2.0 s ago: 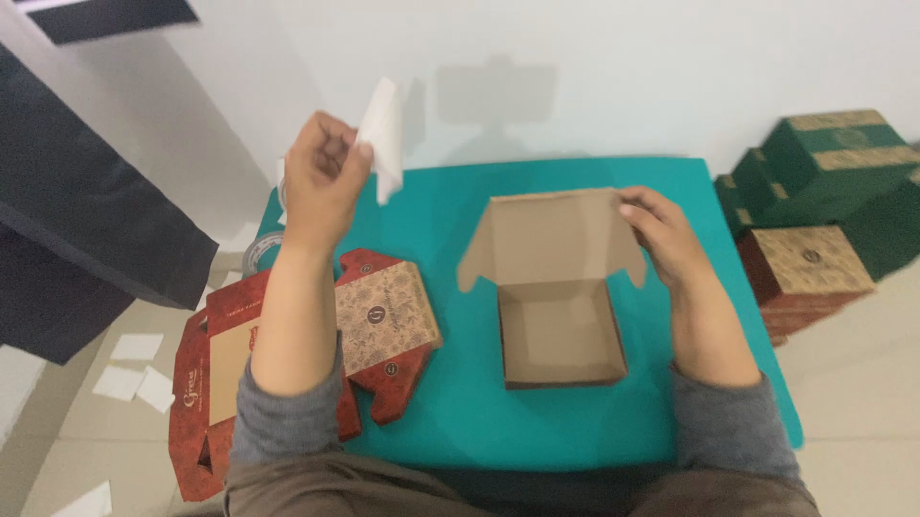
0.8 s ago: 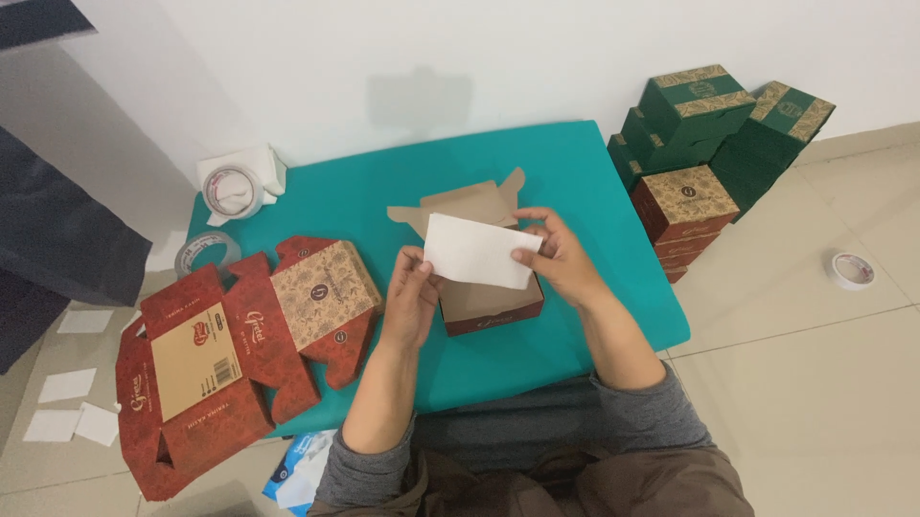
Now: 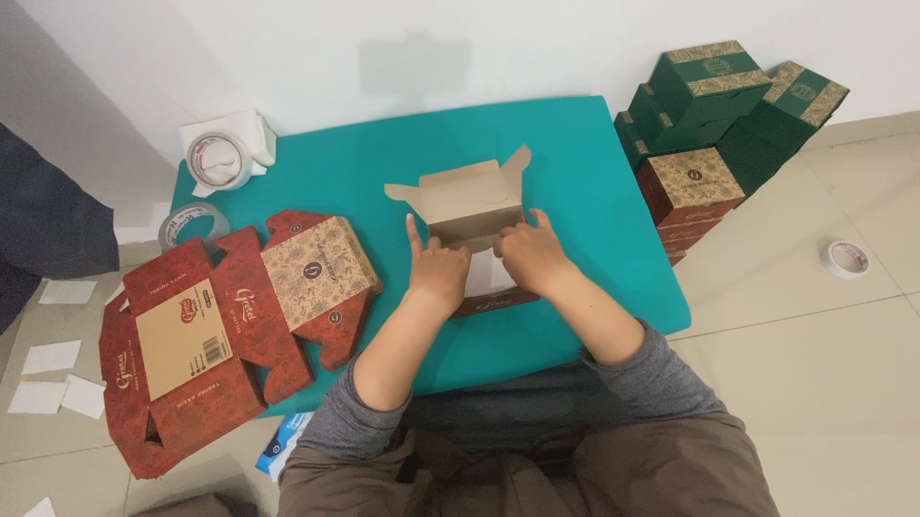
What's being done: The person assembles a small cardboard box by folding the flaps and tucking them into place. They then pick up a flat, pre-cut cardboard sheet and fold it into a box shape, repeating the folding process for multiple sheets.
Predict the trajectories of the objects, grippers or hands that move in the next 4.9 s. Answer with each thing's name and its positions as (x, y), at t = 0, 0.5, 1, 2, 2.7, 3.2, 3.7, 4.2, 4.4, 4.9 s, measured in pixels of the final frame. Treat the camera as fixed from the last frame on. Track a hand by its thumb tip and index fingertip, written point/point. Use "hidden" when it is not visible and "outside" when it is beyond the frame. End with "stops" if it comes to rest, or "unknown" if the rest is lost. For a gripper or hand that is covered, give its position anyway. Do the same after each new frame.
red box with patterned tan lid: (483, 256) (483, 256) (483, 256) (483, 256) (479, 252) (482, 247) (490, 274) (490, 270) stops
left hand: (444, 283)/(458, 269) (495, 326)/(472, 276) (479, 328)/(462, 291) (479, 321)/(460, 288) (395, 184)/(406, 187) (400, 216)/(390, 184) (431, 257)/(425, 219) stops
right hand: (510, 255)/(503, 259) (470, 329)/(488, 271) (492, 334)/(495, 274) (504, 320)/(507, 271) (547, 165)/(525, 158) (568, 183)/(537, 157) (546, 247)/(537, 213) (528, 261)/(536, 223) (526, 263)/(534, 227) (530, 267)/(523, 220)

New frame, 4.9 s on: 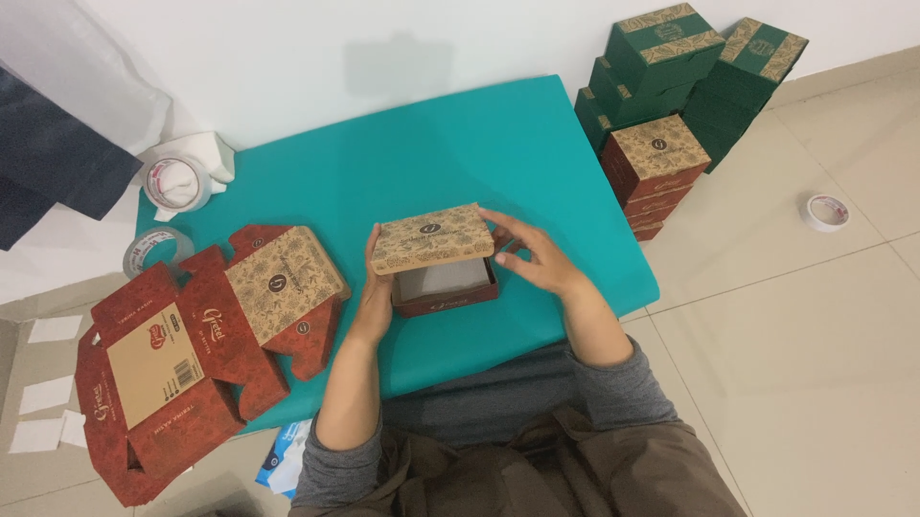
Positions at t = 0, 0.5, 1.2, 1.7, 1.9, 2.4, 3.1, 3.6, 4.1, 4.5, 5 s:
red box with patterned tan lid: (438, 258) (433, 257) (446, 253) (460, 249) (459, 249) (459, 245) (460, 245) (459, 242) (462, 248) (460, 247) (443, 262)
left hand: (393, 258)/(383, 220) (383, 252)/(378, 217) (407, 289)/(371, 225) (410, 279)/(383, 231) (407, 278)/(383, 232) (427, 283)/(421, 251) (423, 280)/(421, 250) (422, 280)/(418, 249) (423, 285)/(425, 257) (404, 276)/(411, 249) (405, 293)/(403, 243)
right hand: (493, 256)/(481, 210) (495, 248)/(476, 232) (483, 276)/(481, 211) (473, 307)/(473, 293) (443, 316)/(447, 299) (452, 300)/(471, 297) (444, 294)/(459, 286) (451, 286)/(455, 275) (469, 305)/(472, 294) (450, 307)/(448, 298) (527, 277)/(521, 260)

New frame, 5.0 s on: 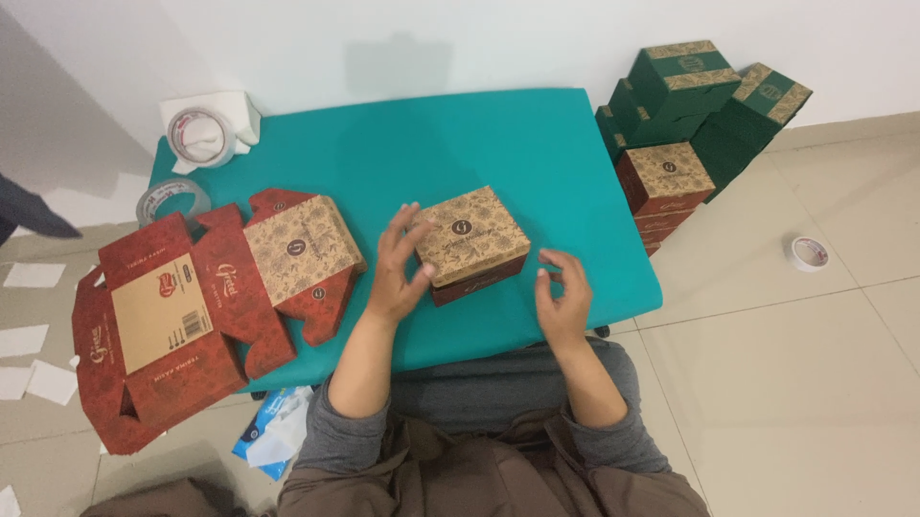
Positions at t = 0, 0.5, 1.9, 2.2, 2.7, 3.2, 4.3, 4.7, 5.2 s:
red box with patterned tan lid: (469, 244) (445, 241) (441, 246) (433, 248) (432, 244) (433, 242) (432, 249) (447, 245) (471, 243)
left hand: (433, 268)/(433, 221) (384, 233)/(393, 211) (367, 251)/(356, 224) (458, 319)/(434, 296) (459, 301)/(452, 302) (464, 300)/(460, 298) (368, 277)/(365, 259) (392, 256)/(391, 224) (428, 270)/(429, 242)
right hand: (545, 270)/(542, 253) (489, 303)/(484, 281) (489, 278)/(495, 228) (490, 282)/(489, 237) (485, 278)/(489, 245) (483, 275)/(487, 252) (434, 322)/(444, 281) (473, 296)/(480, 260) (516, 271)/(517, 241)

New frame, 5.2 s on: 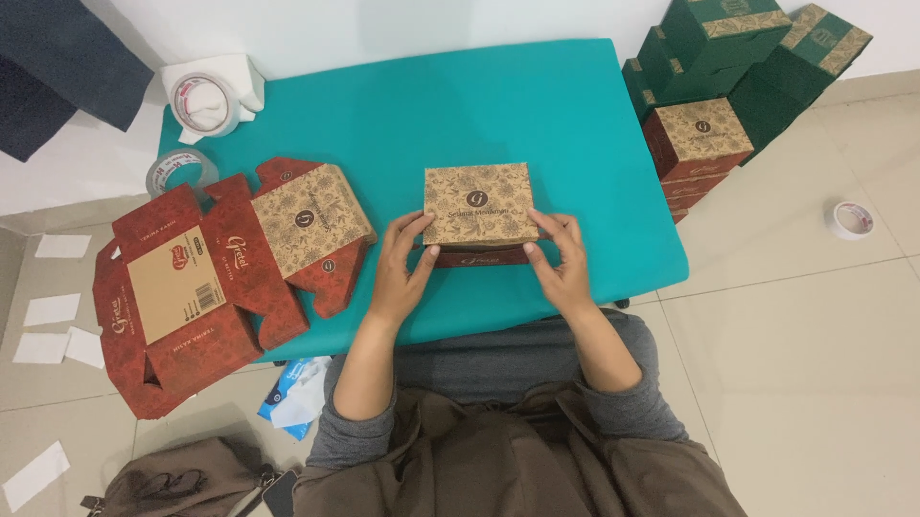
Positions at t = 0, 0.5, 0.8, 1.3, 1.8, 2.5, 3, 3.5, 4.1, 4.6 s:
left hand: (434, 242)/(436, 213) (432, 250)/(442, 231) (425, 249)/(437, 231) (433, 253)/(445, 235) (436, 260)/(445, 233) (437, 254)/(423, 218) (434, 243)/(425, 220) (428, 247)/(427, 217) stops

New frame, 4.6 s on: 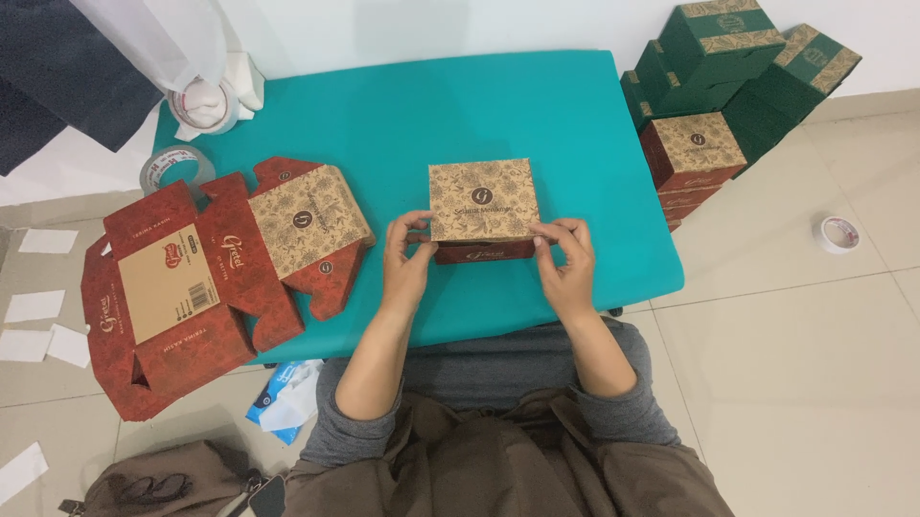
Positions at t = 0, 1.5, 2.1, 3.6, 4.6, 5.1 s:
red box with patterned tan lid: (483, 210) (481, 210) (480, 205) (379, 124) (310, 64) (315, 75)
left hand: (432, 247)/(432, 217) (431, 249)/(444, 235) (471, 253)/(474, 227) (377, 174)/(335, 122) (293, 122)/(250, 90) (356, 283)/(322, 231)
right hand: (539, 234)/(530, 227) (491, 245)/(480, 237) (492, 251)/(482, 226) (405, 162)/(428, 109) (349, 107)/(371, 68) (484, 259)/(471, 226)

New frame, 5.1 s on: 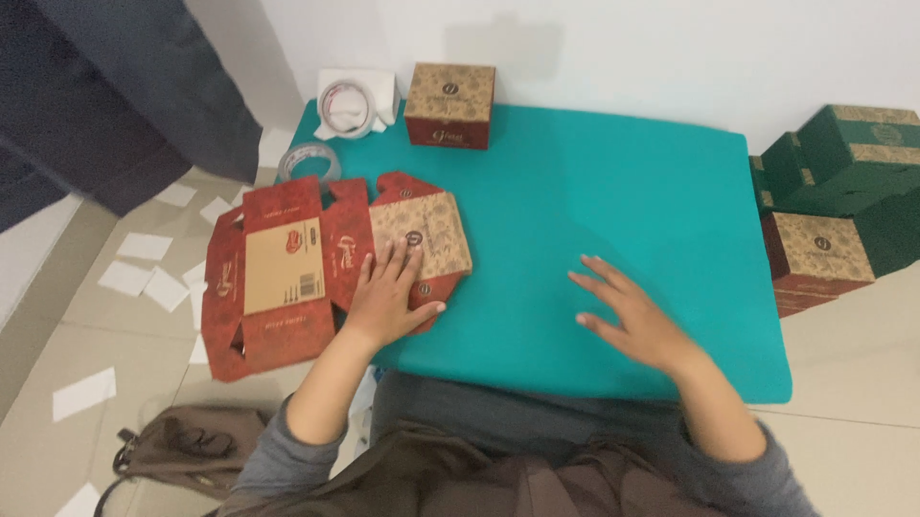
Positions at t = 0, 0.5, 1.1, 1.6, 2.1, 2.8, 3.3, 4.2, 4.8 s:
flat pre-cut red cardboard sheet: (336, 261) (336, 261) (338, 257) (339, 256) (337, 256) (339, 250) (254, 203) (600, 232) (591, 254)
left hand: (442, 309)/(421, 253) (444, 320)/(423, 279) (430, 287)/(425, 287) (438, 305)/(424, 279) (426, 296)/(425, 293) (398, 262)/(392, 261) (244, 129)/(251, 129) (511, 86)/(503, 78) (551, 268)/(556, 241)
right hand: (577, 317)/(569, 281) (602, 378)/(599, 342) (591, 369)/(589, 337) (588, 367)/(586, 337) (588, 366)/(585, 338) (587, 368)/(584, 339) (589, 369)/(585, 341) (617, 317)/(617, 309) (641, 280)/(676, 247)

